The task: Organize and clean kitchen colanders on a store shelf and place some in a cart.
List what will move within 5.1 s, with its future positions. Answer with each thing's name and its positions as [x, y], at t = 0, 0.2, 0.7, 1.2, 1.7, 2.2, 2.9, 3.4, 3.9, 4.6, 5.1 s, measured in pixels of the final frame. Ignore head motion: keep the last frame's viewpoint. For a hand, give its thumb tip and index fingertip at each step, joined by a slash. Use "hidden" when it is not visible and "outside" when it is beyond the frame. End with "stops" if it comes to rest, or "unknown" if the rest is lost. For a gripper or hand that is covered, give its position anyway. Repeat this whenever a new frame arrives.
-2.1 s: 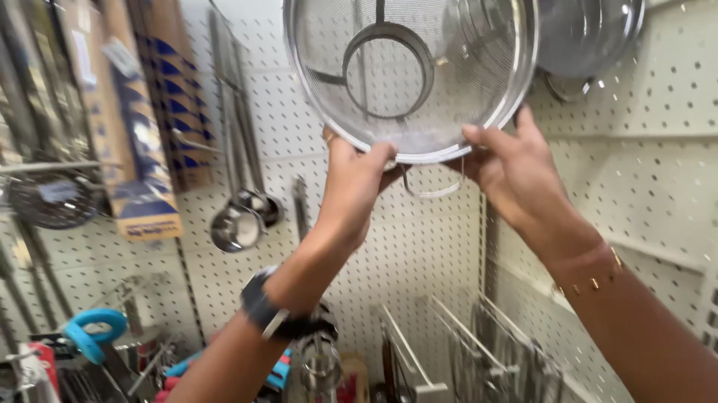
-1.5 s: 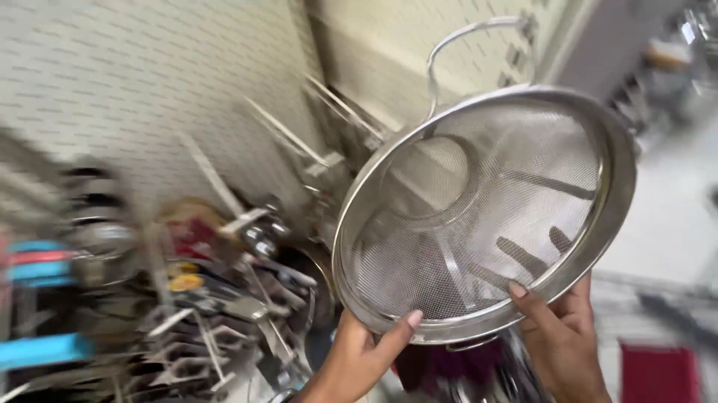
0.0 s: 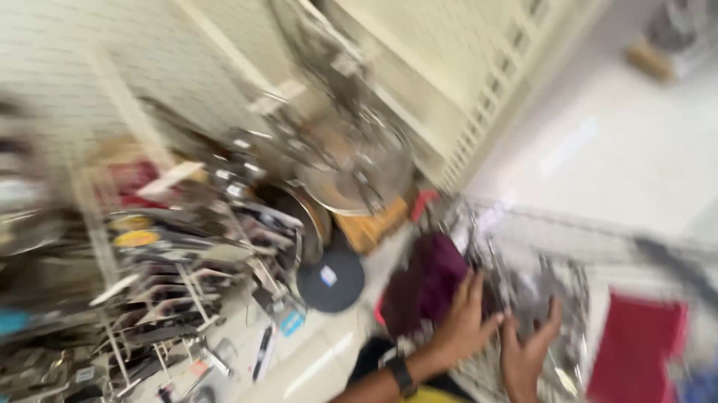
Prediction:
steel mesh colander: [536, 313] hidden hidden hidden hidden hidden hidden [539, 347] stops
long-handled steel measuring ladle: hidden hidden hidden hidden hidden hidden hidden [444, 294] [466, 326] [430, 287] hidden
left hand: [500, 315]/[474, 270] [431, 253]/[405, 211] unknown
right hand: [509, 314]/[557, 298] [449, 239]/[493, 214] unknown

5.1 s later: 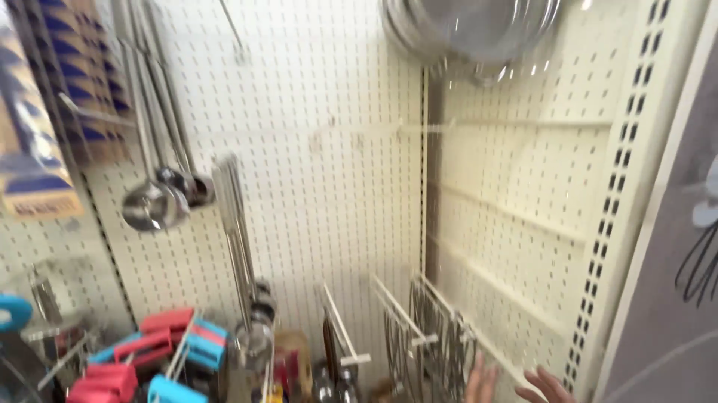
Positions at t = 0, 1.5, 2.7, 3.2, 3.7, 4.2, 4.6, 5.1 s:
flat steel mesh sieve: [485, 17] outside [635, 334] outside outside outside hidden hidden
steel mesh colander: [403, 3] [403, 3] [403, 3] [403, 3] [403, 3] [403, 3] [403, 3] outside
left hand: [497, 398]/[492, 377] outside [507, 334]/[492, 287] outside outside outside [429, 102]/[400, 65] outside
right hand: [555, 388]/[539, 368] [493, 14]/[497, 16] outside outside outside outside [479, 138]/[501, 106] outside/[451, 7]

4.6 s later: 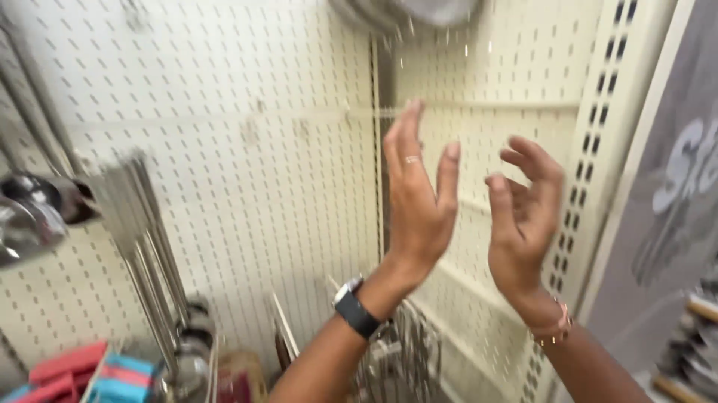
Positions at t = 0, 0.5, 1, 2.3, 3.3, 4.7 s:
steel mesh colander: [432, 9] outside outside outside outside outside
left hand: [453, 146]/[416, 99] outside outside outside outside outside
right hand: [494, 179]/[518, 147] [443, 11]/[439, 23] outside/[454, 5] outside [495, 13]/outside outside

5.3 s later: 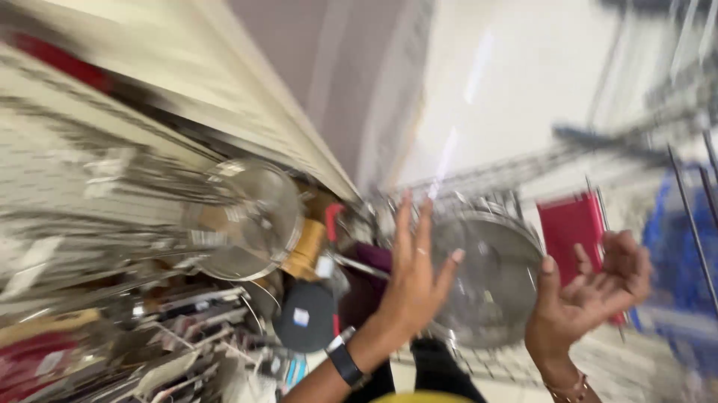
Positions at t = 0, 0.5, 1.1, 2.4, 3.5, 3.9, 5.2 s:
steel mesh colander: hidden hidden hidden hidden [475, 301] [516, 315] hidden

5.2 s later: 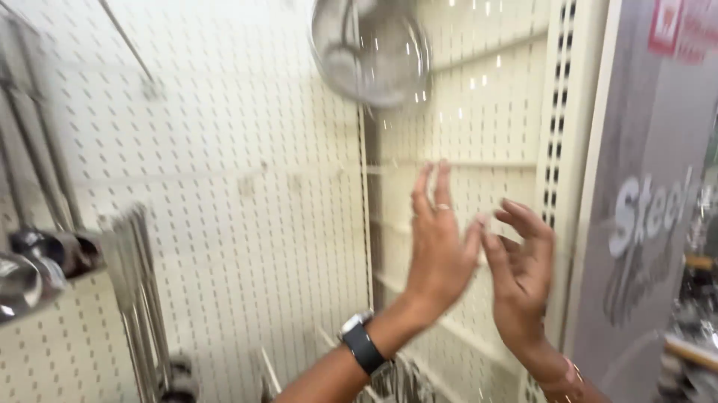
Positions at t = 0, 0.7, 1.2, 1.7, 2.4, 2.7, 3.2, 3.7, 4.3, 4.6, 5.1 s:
steel mesh colander: [370, 47] [369, 1] outside [432, 19] outside outside outside outside stops
left hand: [487, 215]/[444, 159] [352, 47]/[302, 20] [366, 40]/outside [390, 44]/outside outside outside outside outside outside outside outside
right hand: [490, 240]/[513, 207] [402, 57]/[409, 61] [428, 55]/[446, 45] [457, 73]/[491, 50] outside outside outside outside outside outside outside

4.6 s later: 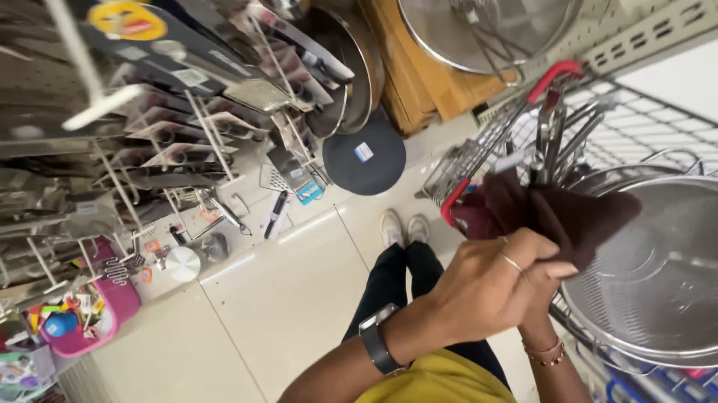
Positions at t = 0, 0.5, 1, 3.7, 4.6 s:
purple and brown cloth: [550, 218] [531, 157] hidden hidden hidden
left hand: [560, 271]/[541, 255] [420, 127]/[405, 21] unknown
right hand: [524, 246]/[518, 233] [532, 238]/[591, 170] unknown

